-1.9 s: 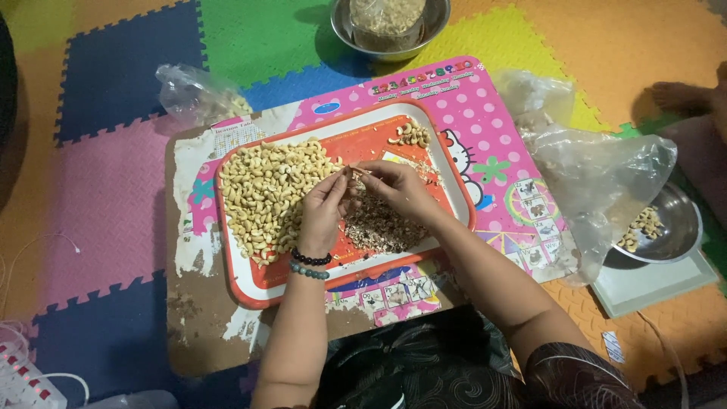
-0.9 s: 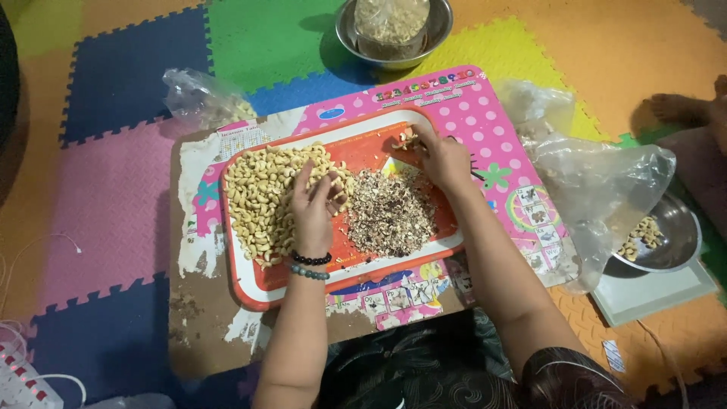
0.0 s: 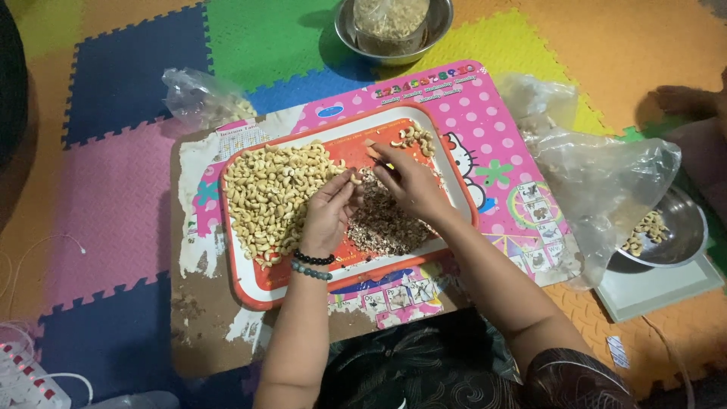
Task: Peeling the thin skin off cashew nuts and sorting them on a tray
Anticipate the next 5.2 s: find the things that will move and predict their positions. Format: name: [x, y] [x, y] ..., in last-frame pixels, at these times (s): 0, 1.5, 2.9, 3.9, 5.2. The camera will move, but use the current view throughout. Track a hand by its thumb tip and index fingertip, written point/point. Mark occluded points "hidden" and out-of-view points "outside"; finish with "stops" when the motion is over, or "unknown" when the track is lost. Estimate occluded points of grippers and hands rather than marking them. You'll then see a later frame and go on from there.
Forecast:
small orange peeling blade: [371, 152] [356, 181] hidden hidden [362, 183]
cashew nut: hidden hidden [421, 138] [372, 177] [349, 180]
left hand: [349, 184]/[351, 170] [348, 183]/[353, 175] [316, 177]/[326, 178] [372, 191]/[368, 178] [350, 186]/[352, 176]
right hand: [374, 172]/[375, 145] [366, 185]/[355, 174] [420, 152]/[419, 131] [372, 189]/[378, 157] [366, 192]/[358, 175]

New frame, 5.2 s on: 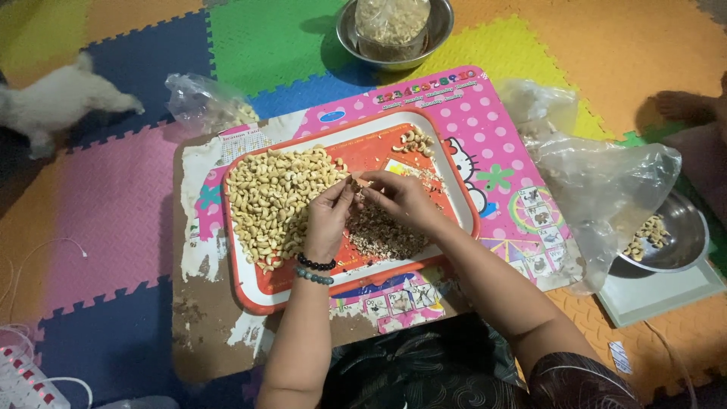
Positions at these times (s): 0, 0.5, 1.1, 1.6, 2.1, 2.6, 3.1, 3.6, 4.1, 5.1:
small orange peeling blade: [362, 183] [361, 182] [358, 188] [362, 179] [364, 177] hidden hidden hidden [384, 152] [363, 180]
cashew nut: hidden hidden hidden hidden hidden hidden [430, 139] [366, 178] [343, 172] [352, 180]
left hand: [351, 186]/[353, 176] [351, 185]/[355, 179] [350, 184]/[356, 182] [348, 181]/[357, 178] [353, 183]/[348, 176] [357, 187]/[351, 178] [344, 184]/[337, 176] [364, 188]/[363, 182] [338, 180]/[341, 172] [355, 187]/[349, 175]
right hand: [366, 192]/[358, 176] [373, 184]/[362, 176] [370, 185]/[357, 180] [367, 189]/[358, 172] [366, 182]/[359, 172] [385, 167]/[387, 152] [430, 152]/[432, 126] [372, 186]/[376, 155] [388, 163]/[384, 148] [363, 188]/[359, 172]

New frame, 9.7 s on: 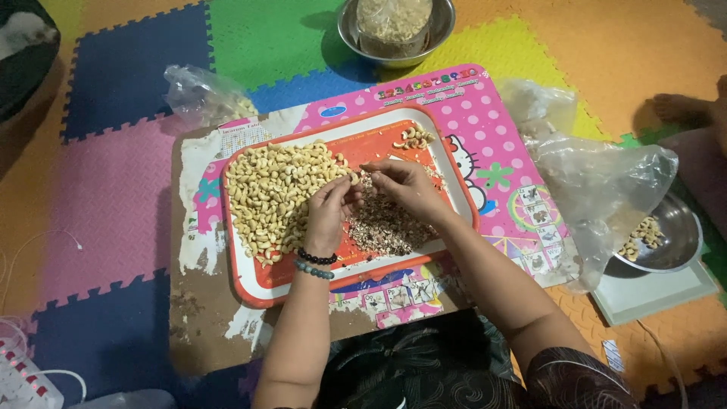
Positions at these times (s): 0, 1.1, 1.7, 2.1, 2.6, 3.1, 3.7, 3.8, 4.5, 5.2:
cashew nut: hidden hidden [411, 135] [410, 133] [351, 174] [349, 175] [349, 174] [344, 172] hidden hidden
cashew nut: hidden hidden hidden hidden hidden hidden hidden [415, 134] [370, 175] [351, 174]
left hand: [347, 181]/[352, 176] [347, 183]/[349, 178] [336, 177]/[336, 169] [344, 179]/[342, 167] [349, 182]/[348, 172] [348, 181]/[352, 176] [352, 180]/[346, 174] [346, 178]/[340, 169] [364, 185]/[364, 173] [347, 178]/[348, 170]
right hand: [372, 175]/[365, 167] [372, 185]/[357, 176] [423, 154]/[417, 135] [412, 156]/[415, 131] [368, 183]/[359, 164] [375, 180]/[360, 175] [420, 157]/[420, 131] [420, 158]/[422, 135] [376, 188]/[377, 151] [367, 177]/[357, 161]

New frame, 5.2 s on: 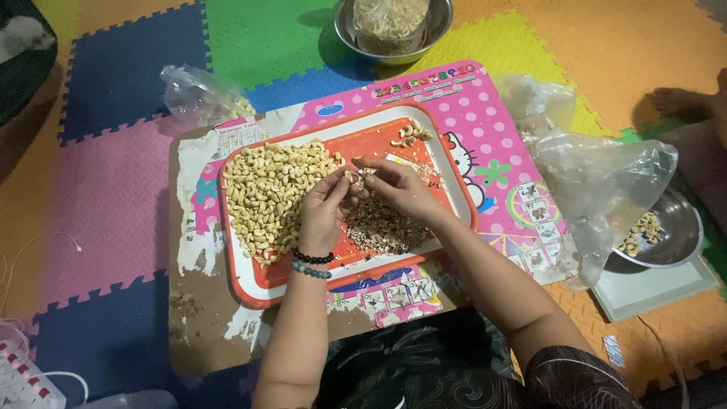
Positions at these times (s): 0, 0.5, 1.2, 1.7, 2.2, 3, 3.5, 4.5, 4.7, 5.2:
small orange peeling blade: [366, 172] [363, 177] [356, 185] [360, 179] [362, 177] [364, 175] [356, 183] [361, 173] stops
right hand: [366, 177]/[355, 162] [364, 187]/[357, 168] [369, 184]/[356, 177] [363, 187]/[355, 173] [365, 186]/[356, 170] [366, 184]/[357, 166] [370, 183]/[357, 173] [363, 182]/[356, 166] [362, 186]/[356, 170] [366, 182]/[361, 167]

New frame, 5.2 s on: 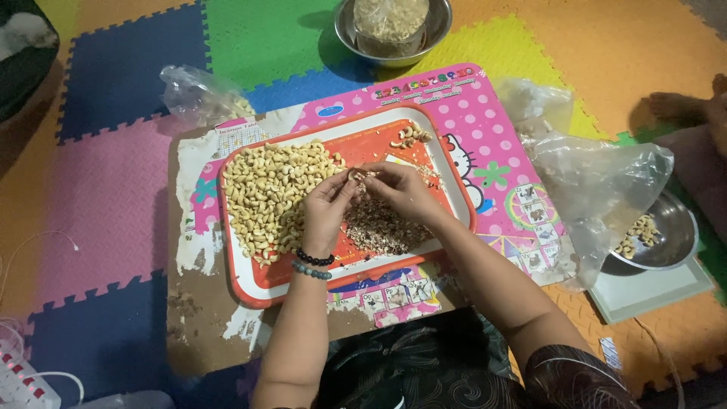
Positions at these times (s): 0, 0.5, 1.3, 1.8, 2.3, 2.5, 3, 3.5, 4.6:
cashew nut: [354, 176] [351, 176] [354, 177] [348, 178] [349, 174] [349, 175] [350, 177] [348, 175] [322, 169]
left hand: [353, 182]/[349, 172] [352, 182]/[348, 172] [345, 179]/[348, 177] [344, 178]/[347, 169] [347, 181]/[346, 169] [348, 184]/[347, 174] [350, 185]/[350, 175] [339, 177]/[345, 165] [325, 173]/[321, 162]
right hand: [366, 181]/[362, 165] [364, 180]/[357, 173] [366, 176]/[359, 166] [367, 181]/[358, 172] [361, 184]/[357, 165] [361, 185]/[358, 167] [365, 184]/[359, 175] [368, 171]/[363, 157] [425, 136]/[428, 107]

